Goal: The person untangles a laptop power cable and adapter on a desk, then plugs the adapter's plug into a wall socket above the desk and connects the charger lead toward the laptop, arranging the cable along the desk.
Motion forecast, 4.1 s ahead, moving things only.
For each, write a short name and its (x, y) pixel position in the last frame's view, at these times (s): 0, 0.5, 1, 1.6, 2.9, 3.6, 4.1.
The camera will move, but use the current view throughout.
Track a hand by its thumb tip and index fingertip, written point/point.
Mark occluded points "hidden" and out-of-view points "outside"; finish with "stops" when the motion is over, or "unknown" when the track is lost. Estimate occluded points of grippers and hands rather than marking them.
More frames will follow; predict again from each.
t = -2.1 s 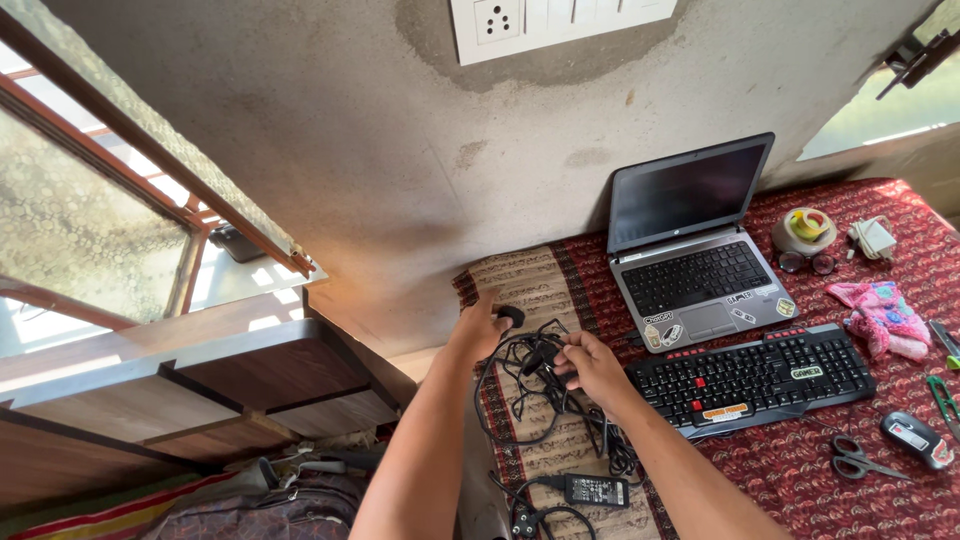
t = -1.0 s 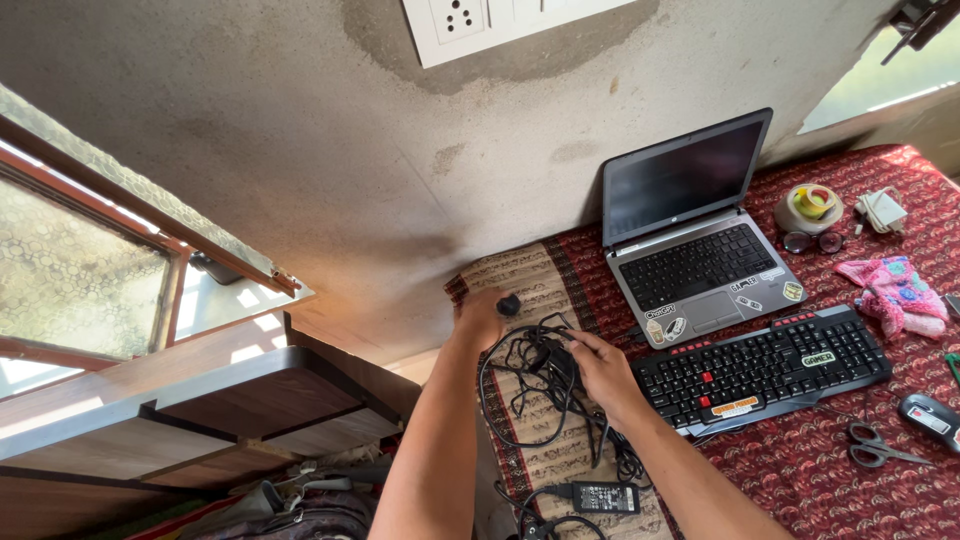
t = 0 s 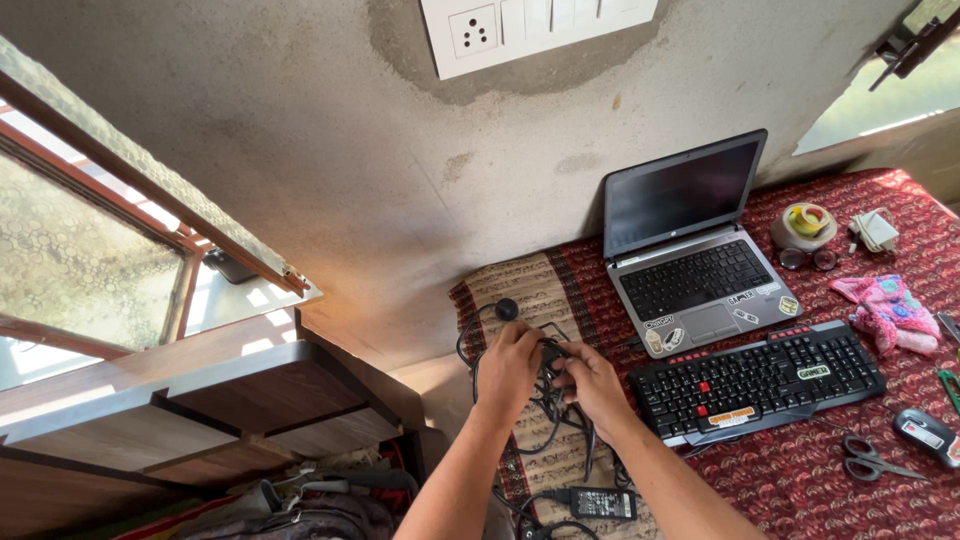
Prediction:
black laptop charger with cable and plug: (549, 375) (569, 385) (549, 381) (559, 381) (588, 387) (604, 377) (608, 376)
left hand: (540, 345)/(540, 333) (517, 339)/(514, 328) (525, 342)/(522, 333) (541, 335)/(540, 328) (533, 321)/(539, 314) (557, 306)/(560, 299) (581, 307)/(585, 303)
right hand: (572, 363)/(558, 351) (630, 381)/(628, 370) (564, 344)/(566, 338) (573, 352)/(580, 326) (616, 330)/(615, 338) (628, 317)/(633, 326) (621, 327)/(617, 322)

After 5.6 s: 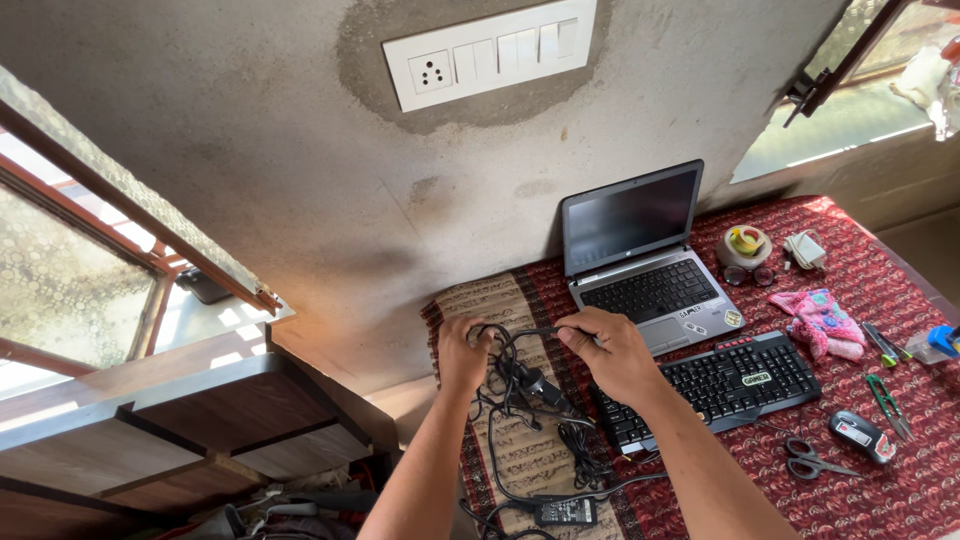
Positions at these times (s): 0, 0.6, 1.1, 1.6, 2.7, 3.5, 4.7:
black laptop charger with cable and plug: (540, 387) (531, 380) (535, 384) (534, 386) (535, 393) (533, 385) (517, 371)
left hand: (487, 331)/(478, 319) (485, 350)/(488, 343) (459, 332)/(452, 331) (458, 321)/(456, 317) (532, 394)/(527, 380) (445, 336)/(458, 316) (461, 176)/(442, 129)
right hand: (559, 330)/(558, 327) (551, 333)/(549, 329) (574, 356)/(574, 353) (571, 359)/(559, 343) (525, 348)/(516, 331) (560, 326)/(542, 311) (486, 170)/(487, 161)

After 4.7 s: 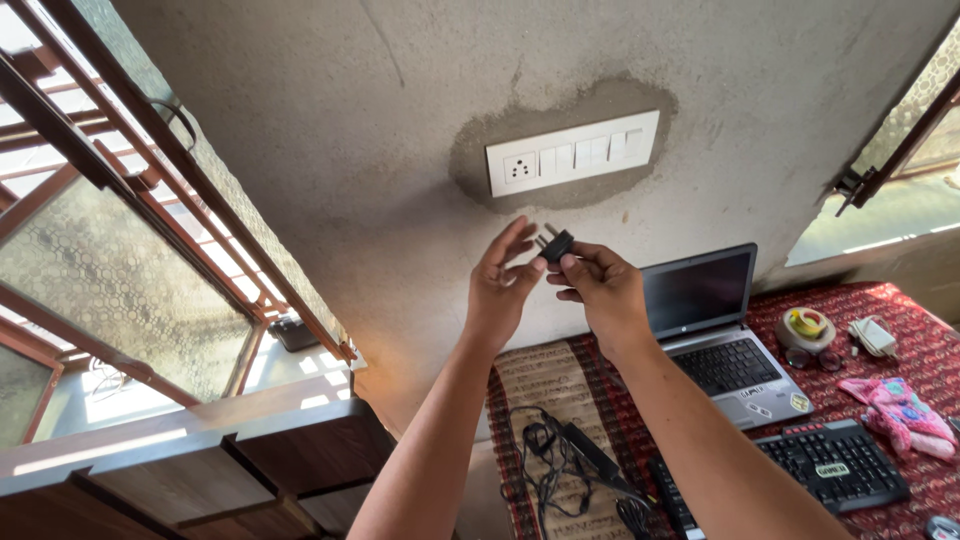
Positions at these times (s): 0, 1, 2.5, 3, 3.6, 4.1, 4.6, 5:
black laptop charger with cable and plug: (588, 449) (559, 418) (554, 430) (551, 428) (557, 426) (568, 431) (596, 458) (615, 487)
left hand: (542, 263)/(527, 222) (455, 199)/(459, 156) (459, 202)/(461, 163) (460, 205)/(463, 163) (462, 205)/(462, 163) (494, 208)/(505, 170) (515, 281)/(500, 235) (645, 468)/(626, 394)
right hand: (565, 259)/(563, 250) (521, 196)/(529, 199) (526, 207)/(532, 210) (522, 207)/(530, 208) (521, 191)/(532, 190) (523, 195)/(534, 182) (608, 348)/(618, 334) (643, 375)/(638, 364)

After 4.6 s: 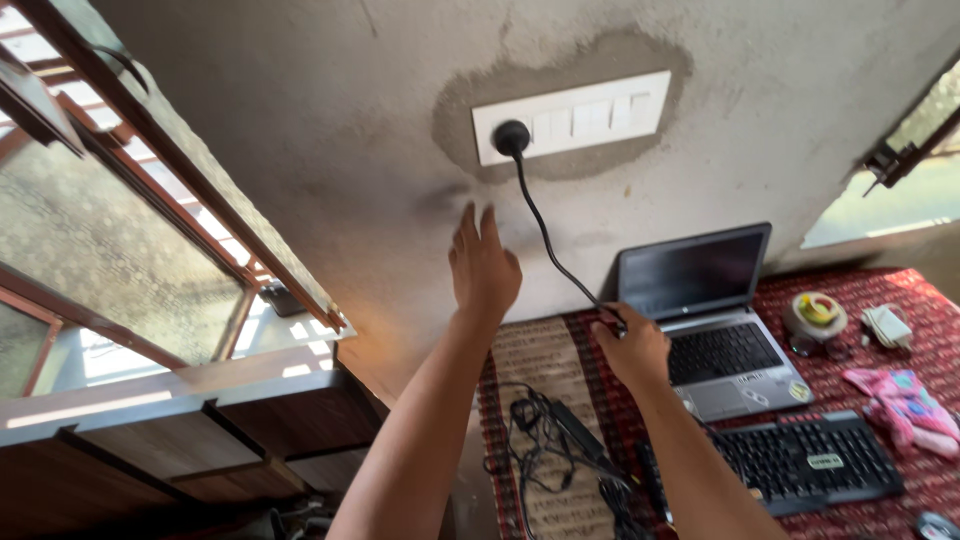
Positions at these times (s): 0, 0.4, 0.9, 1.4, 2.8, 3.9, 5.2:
black laptop charger with cable and plug: (576, 430) (592, 459) (598, 437) (584, 433) (559, 424) (568, 416) (582, 397)
left hand: (503, 251)/(489, 203) (623, 443)/(610, 370) (588, 342)/(592, 328) (550, 345)/(533, 314) (417, 384)/(425, 386) (573, 451)/(543, 405) (549, 411)/(544, 375)
right hand: (596, 323)/(608, 309) (629, 352)/(625, 340) (646, 380)/(662, 347) (644, 424)/(638, 429) (570, 449)/(572, 404) (584, 393)/(574, 373) (564, 423)/(568, 394)

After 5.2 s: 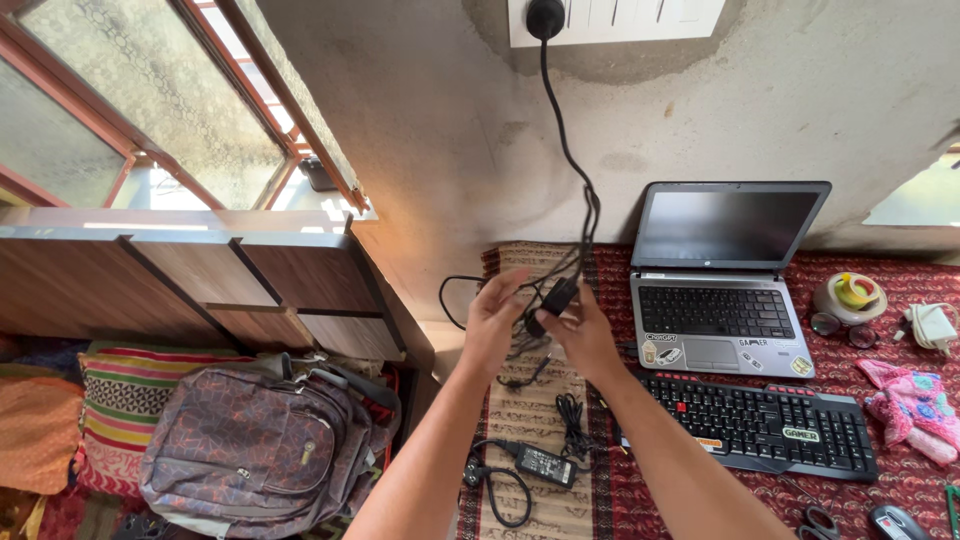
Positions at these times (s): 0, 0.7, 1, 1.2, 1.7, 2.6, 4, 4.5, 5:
black laptop charger with cable and plug: (558, 297) (561, 265) (559, 252) (558, 237) (647, 205) (675, 210) (608, 278) (540, 361) (517, 379)
left hand: (522, 300)/(526, 268) (502, 322)/(496, 312) (529, 365)/(529, 358) (538, 370)/(539, 362) (525, 384)/(528, 374) (527, 304)/(514, 290) (493, 234)/(509, 232) (483, 228)/(505, 226) (462, 240)/(484, 235)
right hand: (535, 317)/(548, 294) (545, 265)/(567, 244) (550, 252)/(570, 239) (569, 229)/(568, 224) (700, 191)/(647, 193) (737, 189)/(667, 181) (573, 284)/(591, 254) (530, 383)/(517, 332) (504, 396)/(502, 362)

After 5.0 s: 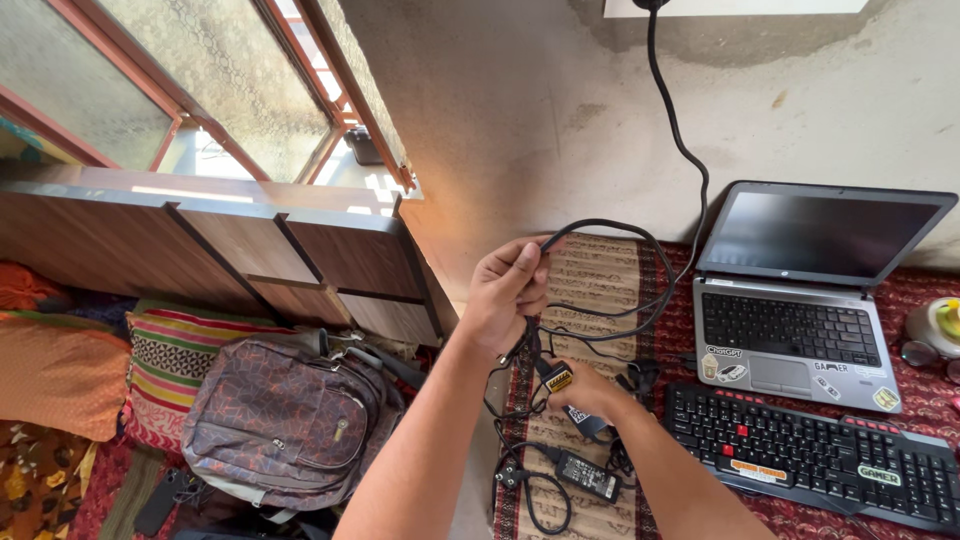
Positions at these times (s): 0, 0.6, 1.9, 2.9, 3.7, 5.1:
black laptop charger with cable and plug: (573, 399) (637, 351) (787, 309) (647, 336) (782, 294) (739, 287)
left hand: (530, 249)/(555, 244) (476, 245)/(486, 241) (570, 325)/(569, 342) (622, 286)/(621, 275) (532, 282)/(538, 268) (606, 345)/(604, 335)
right hand: (550, 407)/(547, 368) (621, 350)/(614, 316) (823, 305)/(821, 263) (634, 290)/(644, 281) (846, 237)/(828, 250) (794, 232)/(782, 245)

